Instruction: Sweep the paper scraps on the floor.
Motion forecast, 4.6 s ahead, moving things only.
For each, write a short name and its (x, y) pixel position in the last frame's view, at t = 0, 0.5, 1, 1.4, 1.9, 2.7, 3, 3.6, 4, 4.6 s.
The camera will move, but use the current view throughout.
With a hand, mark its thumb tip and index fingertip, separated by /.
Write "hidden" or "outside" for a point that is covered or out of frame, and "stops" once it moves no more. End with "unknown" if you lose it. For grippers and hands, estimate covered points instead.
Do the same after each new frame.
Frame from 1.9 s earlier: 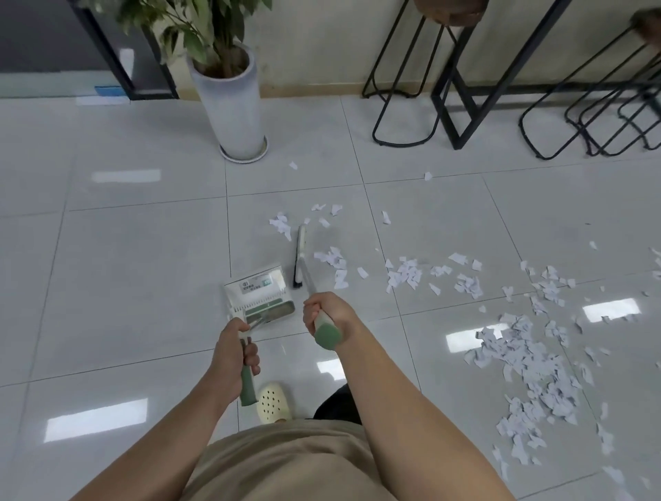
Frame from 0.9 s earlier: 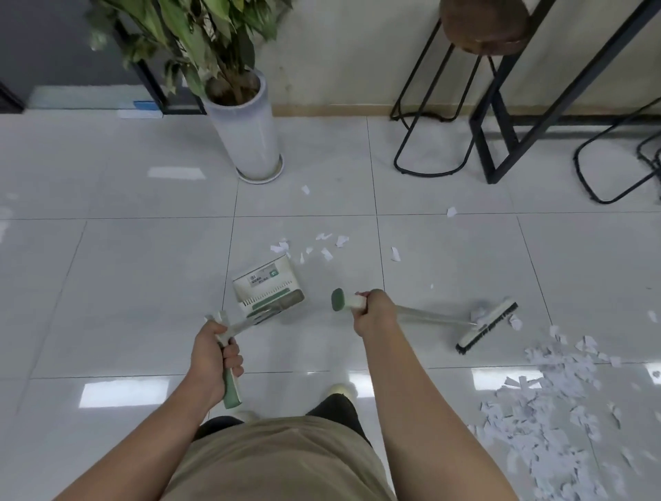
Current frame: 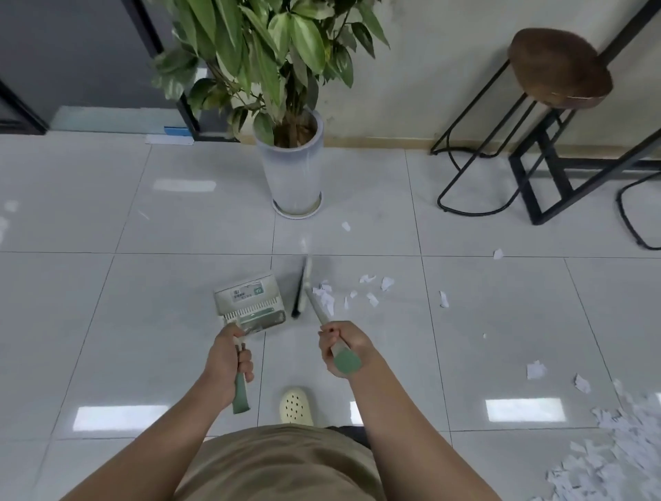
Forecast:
white and green long-handled dustpan: (251, 305) (301, 285) (363, 257) (352, 215) (337, 156) (501, 153) (547, 152) (630, 147) outside outside
broom with green-tipped handle: (312, 300) (427, 314) (493, 293) (418, 191) (396, 162) (591, 186) (592, 158) outside outside outside
pile of white paper scraps: (615, 460) (615, 460) (615, 460) (615, 460) (615, 460) (615, 460) (615, 460) (615, 460) outside outside
left hand: (246, 336)/(240, 343) (278, 316)/(273, 324) (328, 292)/(331, 301) (346, 247)/(346, 252) (344, 177)/(341, 180) (485, 163)/(484, 165) (529, 156)/(529, 157) (602, 150)/(601, 149) (641, 151)/(638, 146) outside
right hand: (321, 332)/(330, 328) (416, 330)/(428, 333) (437, 288)/(447, 283) (401, 227)/(416, 221) (403, 179)/(410, 180) (549, 207)/(562, 205) (586, 189)/(599, 187) (647, 193)/(648, 191) outside outside

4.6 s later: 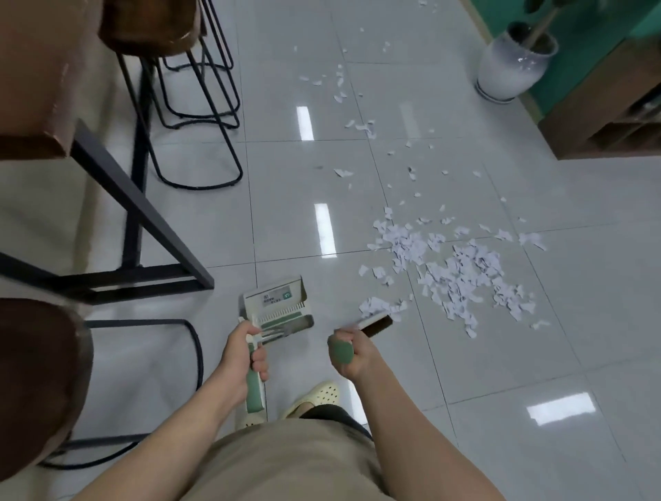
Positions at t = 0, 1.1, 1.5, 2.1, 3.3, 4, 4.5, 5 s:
white and green long-handled dustpan: (277, 309) (363, 198) (330, 163) (396, 172) (446, 186) (479, 187) (447, 145) (500, 159)
broom with green-tipped handle: (367, 329) (418, 264) (387, 182) (474, 182) (522, 184) (527, 245) (501, 151) (615, 222)
pile of white paper scraps: (454, 269) (454, 269) (445, 187) (486, 170) (516, 174) (503, 145) (479, 129) (513, 148)
left hand: (260, 333)/(256, 346) (359, 227)/(357, 231) (318, 190)/(315, 192) (393, 196)/(389, 198) (445, 212)/(445, 214) (456, 193)/(454, 195) (448, 166)/(445, 171) (497, 180)/(495, 184)
right hand: (332, 336)/(347, 336) (403, 268)/(415, 275) (378, 199)/(389, 205) (464, 208)/(476, 218) (506, 232)/(518, 236) (503, 255)/(515, 257) (500, 176)/(505, 192) (587, 235)/(598, 232)

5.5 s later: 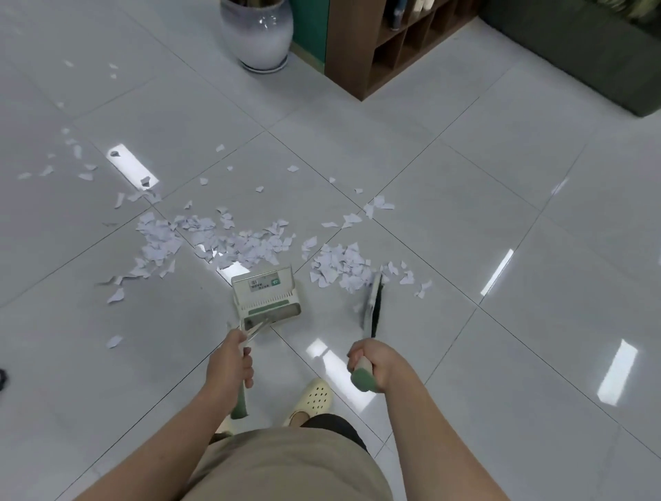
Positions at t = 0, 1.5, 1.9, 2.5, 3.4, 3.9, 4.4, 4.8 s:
white and green long-handled dustpan: (266, 296) (352, 232) (357, 198) (411, 184) (336, 159) (315, 137) (352, 112) (333, 106)
broom with green-tipped handle: (371, 318) (456, 274) (409, 224) (510, 200) (377, 150) (396, 96) (413, 118) (363, 74)
pile of white paper scraps: (258, 250) (229, 227) (229, 227) (229, 227) (229, 227) (229, 227) (229, 227) (297, 91)
left hand: (246, 339)/(247, 353) (330, 254)/(328, 263) (343, 229)/(341, 235) (413, 207)/(411, 212) (330, 171)/(330, 176) (321, 152)/(321, 156) (337, 129)/(351, 132) (341, 121)/(347, 126)
right hand: (354, 361)/(359, 354) (435, 310)/(446, 306) (415, 273)/(425, 267) (512, 250)/(517, 244) (406, 188)/(419, 188) (418, 139)/(428, 129) (418, 150)/(416, 148) (405, 87)/(407, 91)

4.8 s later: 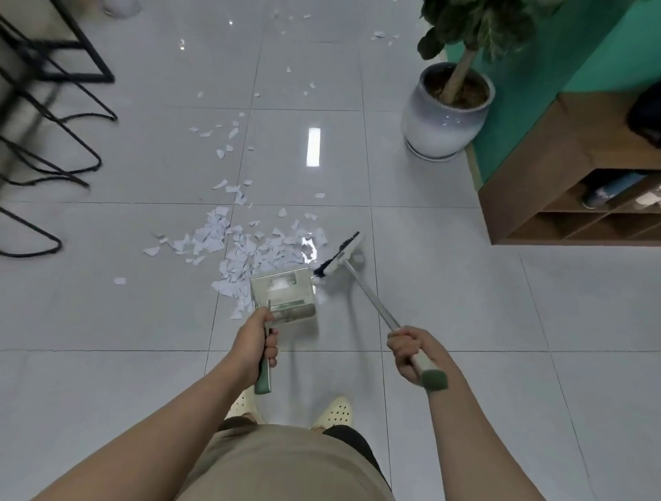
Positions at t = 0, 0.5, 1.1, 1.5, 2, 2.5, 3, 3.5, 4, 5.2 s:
white and green long-handled dustpan: (284, 295) (282, 287) (257, 263) (203, 243) (211, 247) (222, 264) (235, 301) (234, 369) (217, 320) (124, 282)
broom with green-tipped handle: (362, 283) (379, 303) (308, 245) (267, 203) (264, 237) (292, 187) (267, 225) (241, 306) (267, 199) (176, 163)
pile of white paper scraps: (253, 256) (250, 256) (250, 256) (235, 239) (252, 240) (244, 209) (240, 214) (240, 214) (239, 198) (236, 171)
left hand: (273, 320)/(274, 331) (278, 308)/(278, 318) (237, 276)/(240, 288) (233, 254)/(231, 261) (231, 275)/(236, 282) (251, 302)/(259, 305) (255, 312)/(264, 315) (256, 367)/(263, 370) (241, 329)/(250, 329) (147, 297)/(160, 296)
right hand: (386, 344)/(407, 341) (367, 315)/(376, 316) (318, 294)/(332, 288) (271, 236)/(281, 231) (254, 241)/(263, 225) (281, 226)/(296, 220) (297, 257)/(297, 246) (278, 310)/(284, 300) (272, 260)/(266, 255) (166, 214)/(163, 203)

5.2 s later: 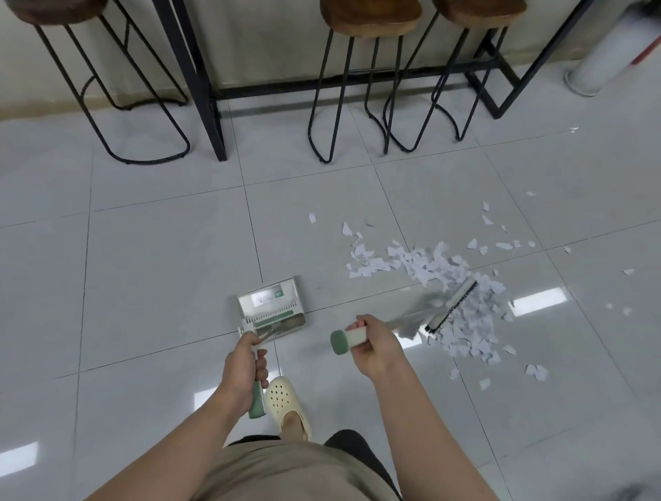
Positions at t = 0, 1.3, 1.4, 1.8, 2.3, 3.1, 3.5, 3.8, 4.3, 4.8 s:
white and green long-handled dustpan: (272, 310) (327, 211) (325, 204) (294, 186) (274, 148) (403, 109) (438, 109) (464, 103) (482, 97) (485, 103)
broom with green-tipped handle: (418, 316) (454, 193) (443, 180) (343, 135) (365, 135) (441, 100) (538, 125) (568, 130) (532, 149) (477, 150)
pile of white paper scraps: (454, 300) (482, 274) (482, 266) (470, 286) (470, 286) (470, 286) (555, 148) (570, 151) (532, 133) (534, 139)
left hand: (261, 342)/(265, 353) (310, 246)/(321, 252) (311, 238)/(322, 244) (284, 211)/(294, 215) (282, 165)/(280, 167) (386, 120)/(391, 125) (429, 113)/(429, 114) (450, 106)/(448, 111) (475, 109)/(469, 108) (472, 111)/(466, 112)
right hand: (354, 325)/(364, 323) (389, 192)/(400, 182) (379, 176)/(392, 172) (344, 146)/(353, 147) (362, 148)/(369, 139) (444, 114)/(456, 114) (513, 134)/(521, 126) (523, 140)/(528, 138) (507, 139)/(504, 145) (478, 154)/(487, 146)

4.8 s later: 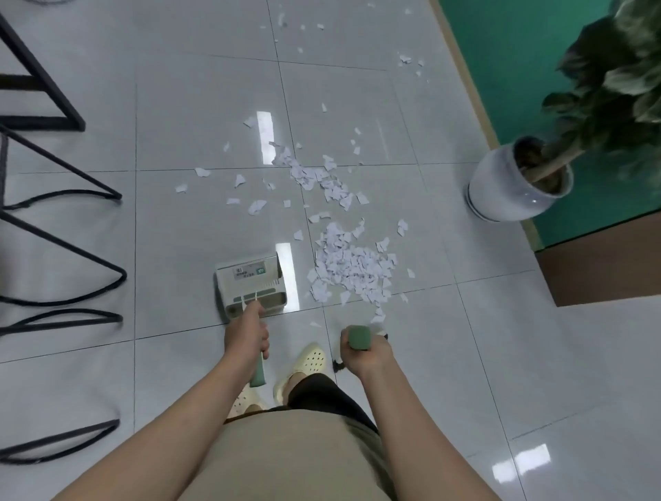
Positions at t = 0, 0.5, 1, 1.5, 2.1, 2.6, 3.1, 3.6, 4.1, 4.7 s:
white and green long-handled dustpan: (251, 286) (272, 240) (295, 192) (265, 172) (258, 145) (378, 172) (392, 144) (388, 110) (414, 101) (394, 55)
broom with green-tipped handle: (359, 343) (380, 237) (396, 238) (325, 247) (347, 149) (462, 248) (458, 179) (457, 147) (469, 151) (442, 70)
pile of white paper scraps: (349, 258) (351, 212) (327, 176) (327, 176) (327, 161) (362, 150) (362, 150) (362, 150) (362, 150) (392, 106)
left hand: (264, 311)/(265, 322) (280, 263)/(280, 272) (293, 217)/(295, 227) (258, 191)/(257, 200) (273, 177)/(265, 181) (357, 176)/(358, 190) (373, 163)/(374, 169) (398, 135)/(398, 140) (398, 116)/(397, 124) (387, 85)/(392, 88)
right hand: (357, 337)/(362, 333) (389, 271)/(382, 269) (380, 239)/(382, 246) (283, 244)/(290, 236) (332, 169)/(347, 178) (427, 230)/(431, 231) (427, 188)/(440, 182) (462, 167)/(470, 171) (466, 146)/(474, 155) (441, 94)/(451, 99)

